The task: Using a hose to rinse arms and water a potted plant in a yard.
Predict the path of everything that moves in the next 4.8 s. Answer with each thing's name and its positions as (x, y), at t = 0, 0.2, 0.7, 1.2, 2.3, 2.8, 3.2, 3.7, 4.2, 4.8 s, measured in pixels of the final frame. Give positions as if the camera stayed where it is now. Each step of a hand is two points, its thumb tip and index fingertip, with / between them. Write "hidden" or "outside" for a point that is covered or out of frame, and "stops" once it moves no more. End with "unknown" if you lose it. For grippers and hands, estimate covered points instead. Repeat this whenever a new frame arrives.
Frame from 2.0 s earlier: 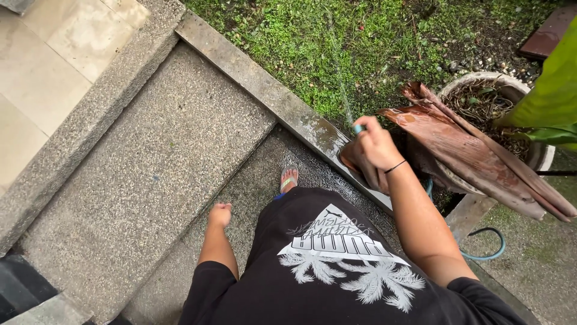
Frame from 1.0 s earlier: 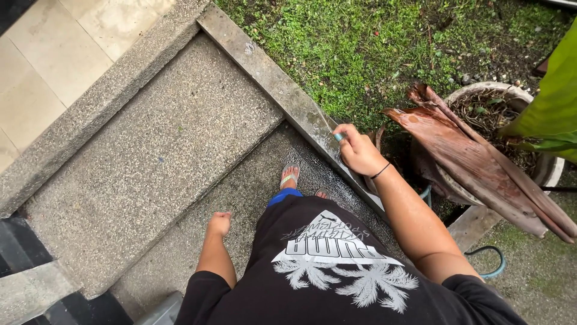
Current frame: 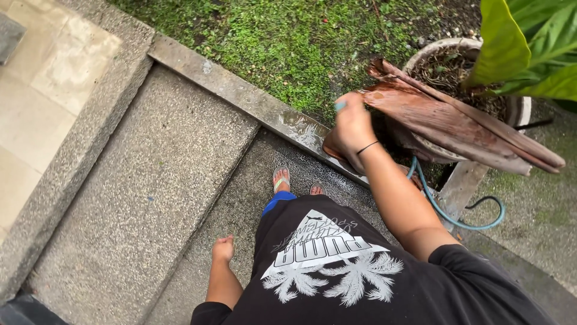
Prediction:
light blue garden hose: (340, 106) (345, 111) (345, 126) (386, 131) (477, 169) (498, 127) (519, 119) (553, 105) outside outside
left hand: (233, 234)/(232, 240) (231, 231)/(230, 236) (235, 230)/(233, 235) (231, 228)/(230, 234) (228, 215)/(225, 220) (227, 209)/(224, 214) (228, 213)/(226, 220) (230, 207)/(228, 213) (228, 213)/(226, 218) (226, 214)/(224, 219)
right hand: (344, 111)/(339, 101) (348, 119)/(347, 108) (351, 127)/(347, 120) (394, 131)/(392, 128) (485, 171)/(481, 169) (500, 127)/(500, 122) (524, 119)/(523, 112) (551, 109)/(554, 96) outside outside

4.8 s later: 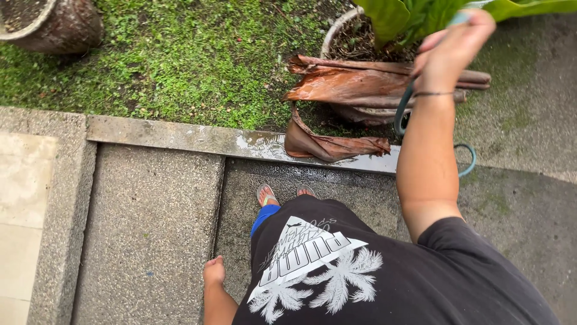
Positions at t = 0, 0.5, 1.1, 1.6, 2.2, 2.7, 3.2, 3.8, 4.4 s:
light blue garden hose: (460, 19) (273, 90) (248, 114) (246, 127) (244, 128) (252, 140) (258, 153) (271, 147) (279, 137)
left hand: (219, 257)/(220, 262) (223, 249)/(224, 253) (237, 278)/(240, 283) (240, 279)/(244, 283) (230, 276)/(233, 280) (235, 284)/(238, 288) (237, 276)/(240, 280) (237, 276)/(240, 281) (232, 273)/(234, 279)
right hand: (462, 25)/(460, 12) (280, 89)/(268, 81) (256, 117)/(241, 112) (253, 124)/(240, 121) (253, 126)/(238, 122) (261, 139)/(248, 134) (265, 150)/(256, 145) (273, 146)/(269, 142) (281, 133)/(281, 134)

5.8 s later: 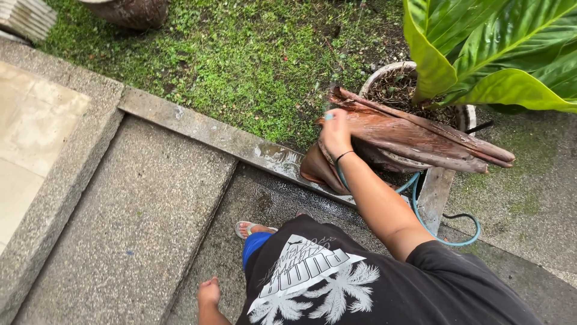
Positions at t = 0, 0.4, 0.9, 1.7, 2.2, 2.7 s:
light blue garden hose: (328, 116) (324, 118) (302, 146) (333, 106) (302, 121) (276, 145)
right hand: (325, 120)/(322, 118) (327, 121)/(322, 123) (307, 146)/(308, 152) (333, 110)/(331, 101) (307, 122)/(299, 117) (282, 144)/(275, 140)

